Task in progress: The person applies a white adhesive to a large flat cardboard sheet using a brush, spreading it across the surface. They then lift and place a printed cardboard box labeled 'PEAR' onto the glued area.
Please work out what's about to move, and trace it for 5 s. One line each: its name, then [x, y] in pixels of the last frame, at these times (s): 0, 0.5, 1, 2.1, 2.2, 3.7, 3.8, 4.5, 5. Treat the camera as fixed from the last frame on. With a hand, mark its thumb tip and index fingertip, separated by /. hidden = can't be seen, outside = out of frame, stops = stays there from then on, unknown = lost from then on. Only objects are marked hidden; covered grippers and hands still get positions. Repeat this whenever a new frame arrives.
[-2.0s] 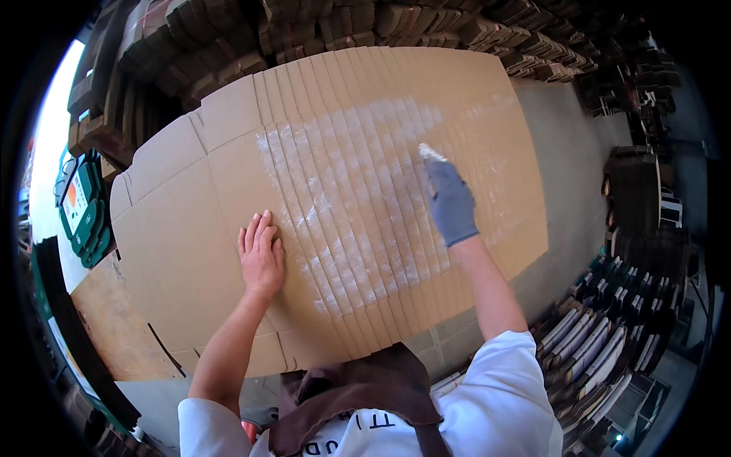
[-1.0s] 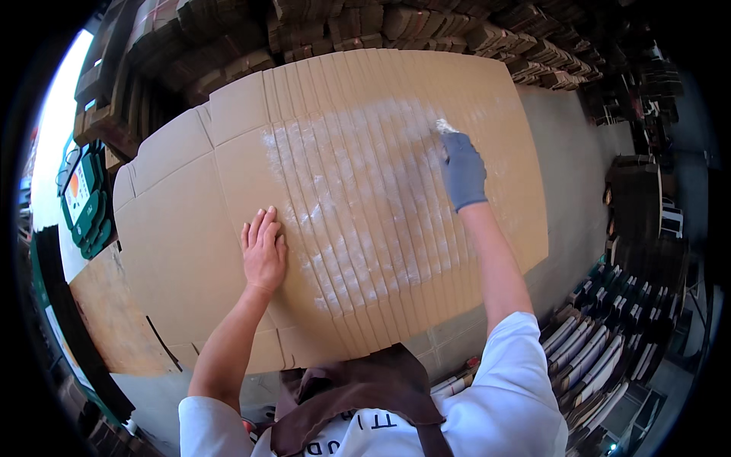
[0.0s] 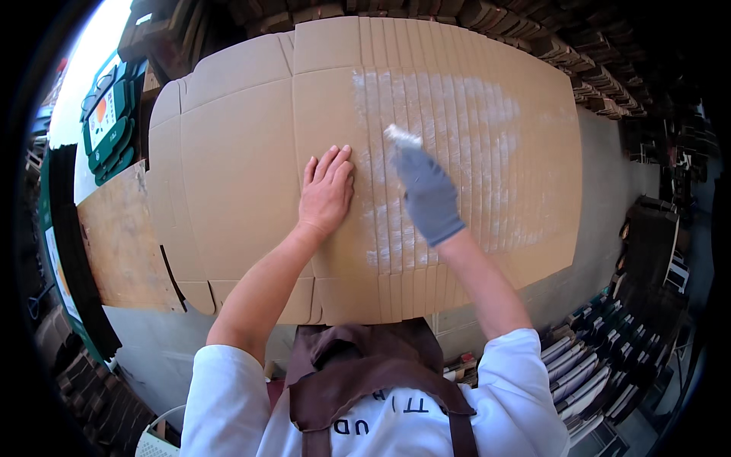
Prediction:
glue brush: [403, 139] [413, 186] [393, 251] [481, 251] [482, 252] [565, 127] [571, 129] [571, 134] [502, 174]
left hand: [348, 176]/[349, 164] [357, 174]/[357, 162] [354, 170]/[355, 156] [346, 165]/[346, 150] [346, 166]/[346, 150] [322, 182]/[327, 170] [322, 183]/[327, 170] [318, 185]/[322, 171] [332, 174]/[336, 153]
right hand: [407, 182]/[394, 164] [417, 225]/[405, 206] [386, 286]/[384, 271] [456, 280]/[457, 265] [456, 280]/[457, 266] [557, 131]/[555, 129] [563, 129]/[560, 129] [572, 147]/[571, 144] [509, 200]/[509, 185]

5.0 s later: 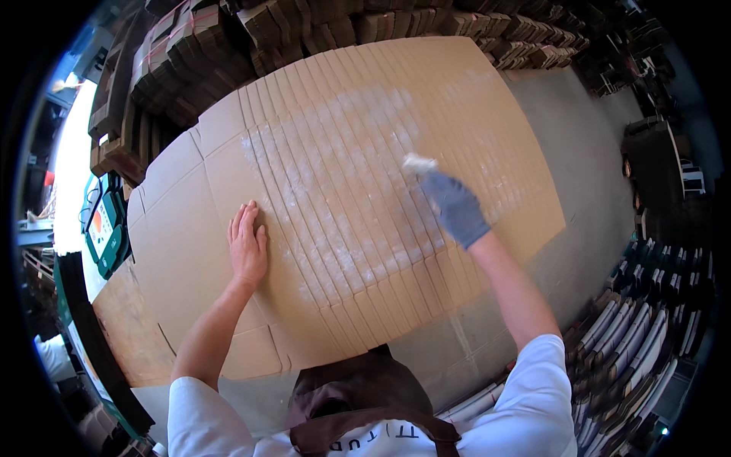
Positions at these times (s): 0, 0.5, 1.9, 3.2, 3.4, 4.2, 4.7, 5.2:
glue brush: [419, 166] [383, 151] [381, 329] hidden hidden hidden hidden hidden
left hand: [261, 230]/[257, 211] [265, 225]/[256, 203] [386, 343]/[385, 345] [390, 311]/[394, 312] [428, 349]/[430, 352] [262, 428]/[269, 431] [246, 431]/[247, 429] [144, 434]/[141, 438]
right hand: [441, 189]/[432, 173] [396, 182]/[388, 174] [393, 367]/[406, 353] [395, 367]/[395, 363] [411, 375]/[410, 369] [401, 378]/[404, 380] [229, 363]/[231, 348] [130, 384]/[126, 374]

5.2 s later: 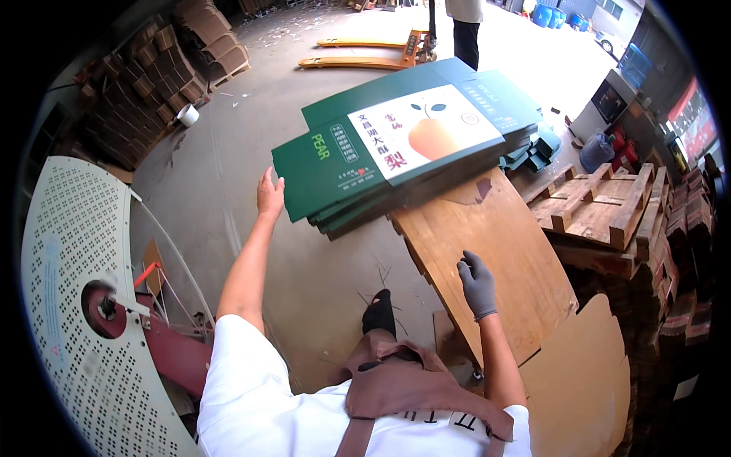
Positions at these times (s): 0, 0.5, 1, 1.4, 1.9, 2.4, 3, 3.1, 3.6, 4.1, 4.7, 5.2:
flat green printed PEAR box: [420, 131] [413, 134] [412, 131] [424, 127] [514, 255] [484, 243] [493, 248] stops
left hand: [280, 182]/[268, 169] [285, 161]/[281, 155] [274, 149]/[271, 149] [275, 170]/[277, 168] [369, 282]/[370, 279] [354, 275]/[353, 269] [456, 326]/[459, 320] [453, 313]/[454, 310] [450, 325]/[450, 321] [454, 313]/[457, 309] [455, 324]/[455, 324] [463, 339]/[467, 335]
right hand: [459, 264]/[465, 251] [414, 206]/[428, 185] [418, 191]/[433, 187] [444, 181]/[441, 183] [521, 315]/[515, 312] [515, 301]/[518, 304] [511, 346]/[490, 318] [508, 349]/[489, 321] [491, 350]/[473, 324] [482, 355]/[468, 330] [483, 346]/[469, 323] [482, 358]/[466, 332]

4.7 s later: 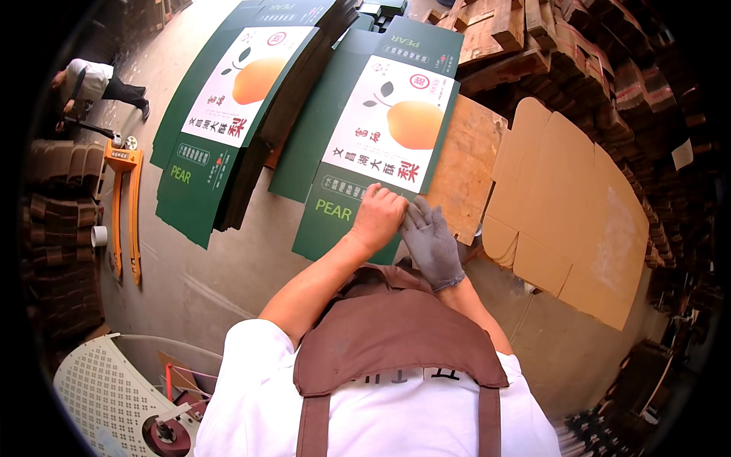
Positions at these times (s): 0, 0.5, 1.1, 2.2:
left hand: [401, 206]/[401, 206] [416, 212]/[418, 207] [397, 188]/[394, 189] [407, 209]/[406, 219]
right hand: [437, 206]/[411, 197] [444, 217]/[414, 205] [424, 218]/[401, 203] [428, 222]/[406, 214]

